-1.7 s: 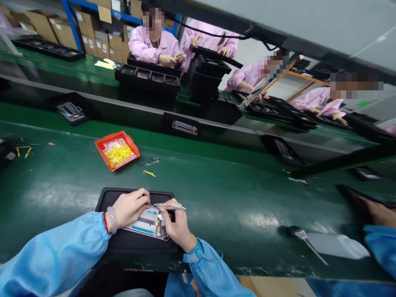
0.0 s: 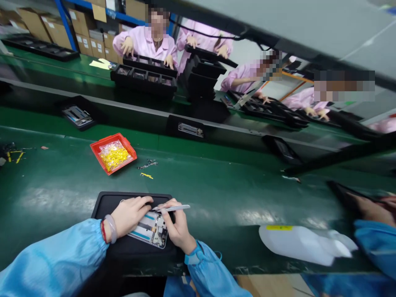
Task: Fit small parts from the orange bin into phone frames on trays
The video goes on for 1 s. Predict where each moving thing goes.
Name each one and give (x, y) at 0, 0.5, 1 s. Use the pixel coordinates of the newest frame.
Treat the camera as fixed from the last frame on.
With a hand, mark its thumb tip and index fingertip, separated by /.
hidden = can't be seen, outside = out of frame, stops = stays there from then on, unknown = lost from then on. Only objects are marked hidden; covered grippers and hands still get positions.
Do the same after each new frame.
silver tweezers: (175, 208) (186, 221) (178, 223)
right hand: (165, 211)/(163, 209) (187, 225)/(181, 225) (173, 222)/(175, 223)

